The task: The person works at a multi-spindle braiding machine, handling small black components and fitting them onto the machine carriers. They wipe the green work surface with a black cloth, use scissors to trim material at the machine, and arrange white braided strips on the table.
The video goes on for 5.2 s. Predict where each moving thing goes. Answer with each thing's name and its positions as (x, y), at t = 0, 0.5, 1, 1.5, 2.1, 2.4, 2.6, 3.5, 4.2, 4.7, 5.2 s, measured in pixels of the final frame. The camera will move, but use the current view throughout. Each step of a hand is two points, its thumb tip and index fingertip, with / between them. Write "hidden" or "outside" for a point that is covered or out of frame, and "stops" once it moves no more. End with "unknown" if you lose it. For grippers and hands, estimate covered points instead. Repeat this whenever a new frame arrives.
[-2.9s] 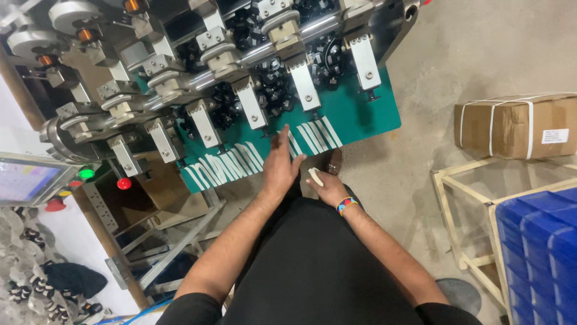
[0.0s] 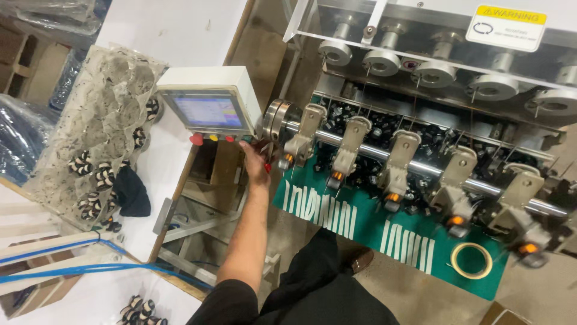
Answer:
roll of cream masking tape: (472, 261) (472, 261) (457, 286) (370, 295) (349, 285) (355, 271) (351, 283) (344, 280) (343, 279) (345, 261) (341, 272)
left hand: (239, 140)/(262, 134) (249, 163)/(269, 163) (405, 285)/(406, 259) (368, 277)/(363, 269) (377, 228)/(383, 217) (354, 256)/(350, 247) (366, 230)/(365, 223) (365, 223)/(367, 215) (365, 220)/(364, 215) (345, 244)/(342, 237) (360, 227)/(364, 216)

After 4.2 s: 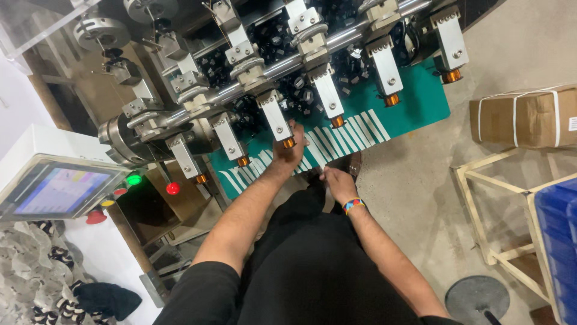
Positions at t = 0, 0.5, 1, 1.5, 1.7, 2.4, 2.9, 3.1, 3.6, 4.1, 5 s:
roll of cream masking tape: (329, 199) (317, 186) (324, 194) (257, 110) (247, 115) stops
black-handled scissors: hidden hidden hidden hidden hidden hidden (420, 107) outside outside outside outside
left hand: (306, 137)/(301, 134) (308, 171)/(302, 168) (305, 148)/(300, 137) (289, 205)/(285, 203) (279, 213)/(277, 212) (316, 182)/(314, 184) (352, 160)/(348, 164) (403, 43)/(399, 53) outside outside outside
right hand: (324, 169)/(321, 180) (314, 191)/(313, 193) (316, 172)/(325, 182) (276, 139)/(261, 120) (342, 80)/(338, 61) (383, 47)/(395, 24) (436, 106)/(429, 87) outside outside outside outside

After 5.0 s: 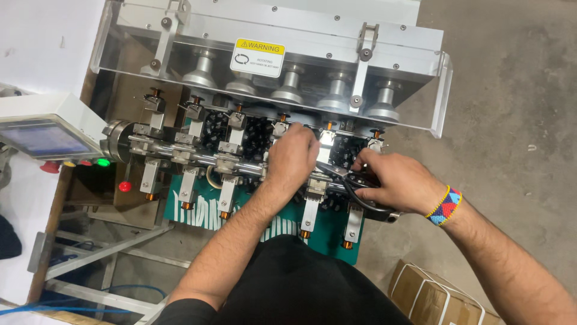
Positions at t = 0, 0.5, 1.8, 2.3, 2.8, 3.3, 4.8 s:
black-handled scissors: (353, 183) (383, 231) (303, 184) (259, 174) (276, 204) (222, 150) (163, 149)
left hand: (321, 143)/(314, 144) (347, 155)/(341, 154) (258, 129)/(255, 130) (225, 114)/(220, 113) (255, 137)/(253, 135) (185, 112)/(177, 110) (152, 117)/(146, 118)
right hand: (359, 195)/(359, 165) (388, 249)/(385, 214) (303, 201)/(307, 162) (265, 185)/(265, 156) (282, 218)/(275, 186) (222, 171)/(236, 136) (162, 155)/(172, 127)

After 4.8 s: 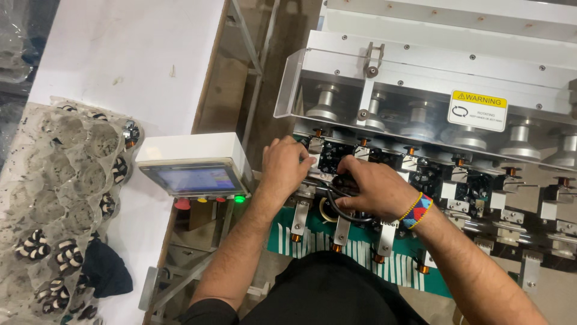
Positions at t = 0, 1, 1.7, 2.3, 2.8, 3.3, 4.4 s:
black bobbin with copper winding: (520, 293) (520, 293) (520, 293) (507, 293) outside (385, 320) (404, 307)
left hand: (313, 157)/(304, 157) (349, 165)/(343, 164) (524, 291)/(523, 290) (465, 281)/(464, 282) outside/(444, 309) (374, 312)/(381, 295) (395, 308)/(389, 288)
right hand: (341, 200)/(344, 170) (445, 240)/(452, 230) (445, 308)/(442, 298) (494, 270)/(475, 272) (436, 292)/(431, 317) (397, 312)/(394, 310) (420, 263)/(420, 254)

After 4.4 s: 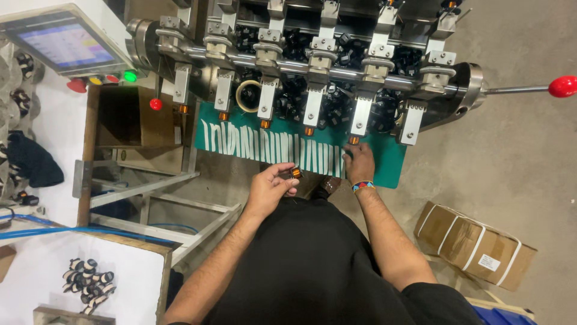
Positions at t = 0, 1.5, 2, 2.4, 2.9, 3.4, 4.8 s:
black bobbin with copper winding: (294, 173) (262, 172) (285, 168) (353, 168) (368, 153) stops
black bobbin with copper winding: (354, 140) (354, 140) (354, 140) (354, 140) (354, 140) (340, 158) (306, 149)
left hand: (294, 181)/(294, 166) (255, 168)/(269, 170) (277, 171)/(287, 134) (337, 161)/(331, 146) (317, 144)/(315, 143) (323, 171)/(330, 156) (306, 156)/(307, 142)
right hand: (343, 153)/(345, 144) (272, 173)/(274, 168) (282, 179)/(287, 162) (346, 172)/(354, 164) (362, 164)/(367, 155) (347, 154)/(336, 168) (324, 176)/(327, 170)

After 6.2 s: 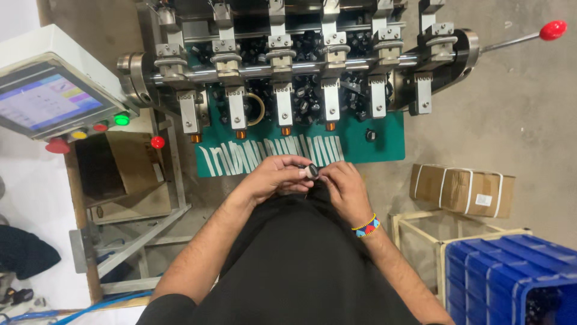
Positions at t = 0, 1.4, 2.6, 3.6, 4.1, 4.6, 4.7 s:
black bobbin with copper winding: (311, 172) (375, 159) (381, 124) stops
black bobbin with copper winding: (331, 126) (331, 126) (315, 179) (326, 168) (363, 153) (337, 144) (328, 147)
left hand: (301, 171)/(309, 164) (350, 150)/(335, 149) (305, 192)/(315, 168) (321, 171)/(327, 157) (358, 164)/(354, 146) (338, 154)/(328, 137) (328, 157)/(319, 140)
right hand: (323, 179)/(322, 176) (374, 163)/(370, 155) (321, 162)/(313, 183) (338, 167)/(331, 178) (375, 170)/(368, 172) (365, 187)/(366, 183) (372, 190)/(376, 176)

